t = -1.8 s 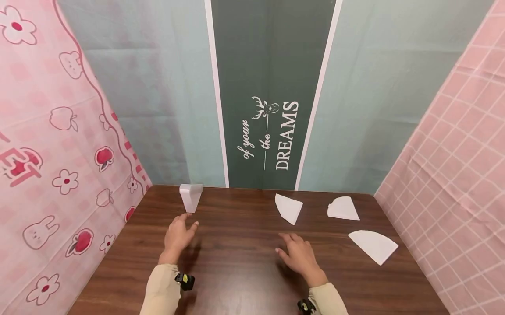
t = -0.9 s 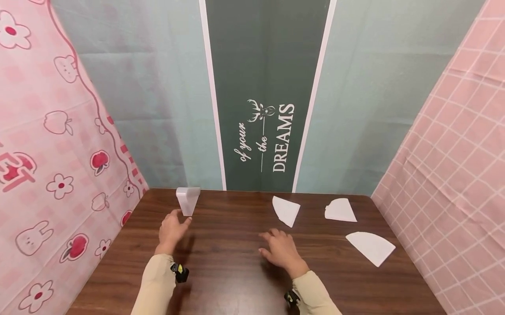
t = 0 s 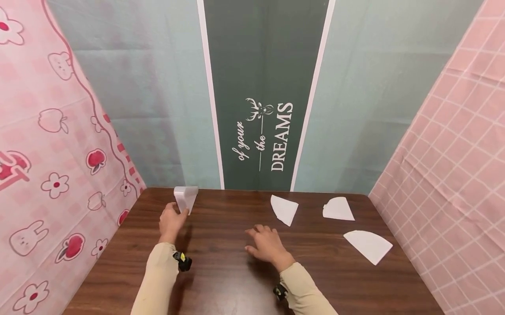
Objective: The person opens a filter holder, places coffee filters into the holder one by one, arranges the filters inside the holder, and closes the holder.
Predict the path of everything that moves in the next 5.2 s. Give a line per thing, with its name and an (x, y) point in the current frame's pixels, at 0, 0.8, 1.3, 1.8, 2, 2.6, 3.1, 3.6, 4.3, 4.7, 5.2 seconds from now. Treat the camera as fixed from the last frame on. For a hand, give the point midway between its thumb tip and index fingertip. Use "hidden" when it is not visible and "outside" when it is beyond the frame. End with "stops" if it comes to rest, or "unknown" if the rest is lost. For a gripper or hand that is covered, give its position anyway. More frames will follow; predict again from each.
translucent plastic filter holder with hinged lid: (185, 199) (185, 199) (186, 199) (186, 198) (186, 199) (186, 199) (187, 197) (187, 200) (198, 208) (205, 212) (216, 216)
left hand: (183, 208) (182, 201) (182, 199) (183, 198) (184, 198) (183, 202) (183, 198) (183, 203) (193, 214) (199, 218) (209, 223)
right hand: (250, 242) (238, 243) (229, 241) (227, 237) (227, 235) (226, 234) (225, 231) (229, 231) (240, 235) (247, 234) (256, 235)

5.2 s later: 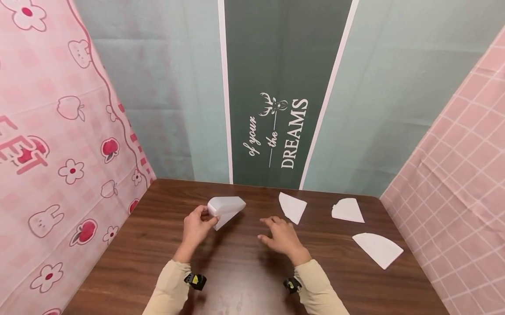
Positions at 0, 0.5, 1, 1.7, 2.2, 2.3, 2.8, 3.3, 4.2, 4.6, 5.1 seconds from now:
translucent plastic filter holder with hinged lid: (225, 210) (240, 219) (250, 226) (260, 235) stops
left hand: (218, 216) (233, 225) (243, 231) (252, 236) (253, 234) stops
right hand: (264, 231) (274, 231) (281, 231) (288, 238) (285, 240) (284, 240) (278, 239) (269, 235) (266, 232) stops

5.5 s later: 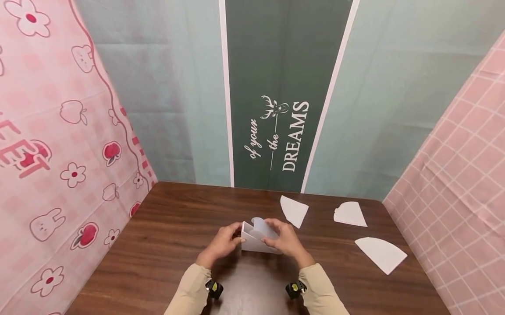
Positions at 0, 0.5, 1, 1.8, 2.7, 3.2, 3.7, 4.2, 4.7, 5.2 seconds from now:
translucent plastic filter holder with hinged lid: (259, 237) (260, 237) (262, 238) (267, 237) stops
left hand: (251, 236) (250, 235) (249, 234) (248, 233) (248, 234) (243, 233) stops
right hand: (268, 234) (272, 233) (281, 230) (294, 231) (304, 236) (303, 239) (301, 238) (301, 238) (302, 239) (314, 237)

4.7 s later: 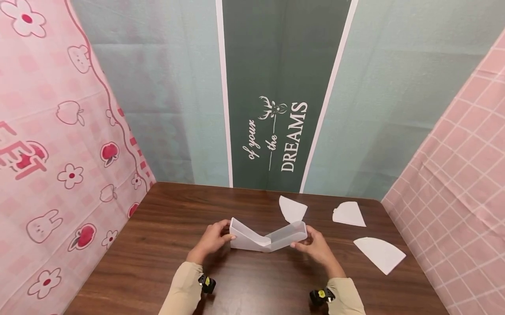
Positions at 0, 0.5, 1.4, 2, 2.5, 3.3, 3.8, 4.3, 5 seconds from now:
right hand: (300, 240) (313, 238) (321, 221) (319, 216) (312, 216) (314, 220) (318, 216) (318, 221) (324, 223)

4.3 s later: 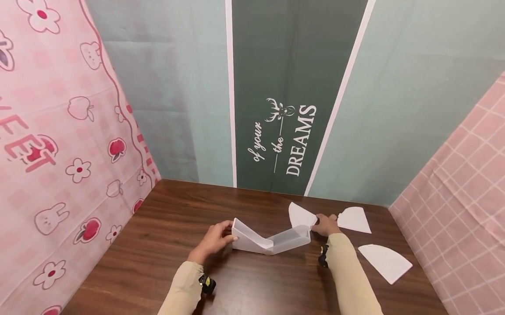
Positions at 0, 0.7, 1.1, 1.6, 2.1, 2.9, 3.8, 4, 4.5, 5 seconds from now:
white fan-shaped paper coffee filter: (302, 216) (303, 218) (305, 215) (305, 204) (306, 203) (303, 197) (297, 199) (298, 199) (289, 203) (280, 207)
right hand: (322, 225) (327, 227) (329, 225) (329, 216) (331, 216) (327, 212) (321, 213) (321, 212) (317, 214) (308, 217)

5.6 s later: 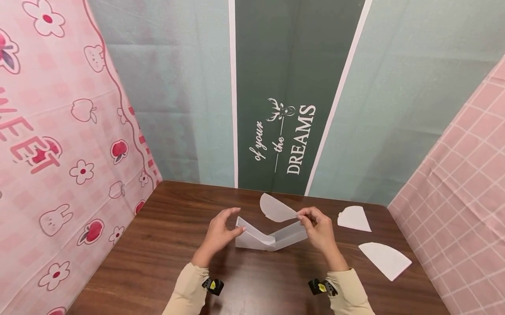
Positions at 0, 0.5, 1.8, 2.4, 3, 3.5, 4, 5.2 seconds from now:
white fan-shaped paper coffee filter: (276, 209) (270, 212) (265, 218) (266, 224) (271, 227) (272, 233) (271, 235) (269, 221)
left hand: (246, 221) (252, 218) (257, 226) (256, 226) (262, 227) (266, 230) (267, 232) (243, 225)
right hand: (304, 218) (300, 221) (294, 220) (299, 219) (289, 214) (279, 222) (281, 225) (292, 218)

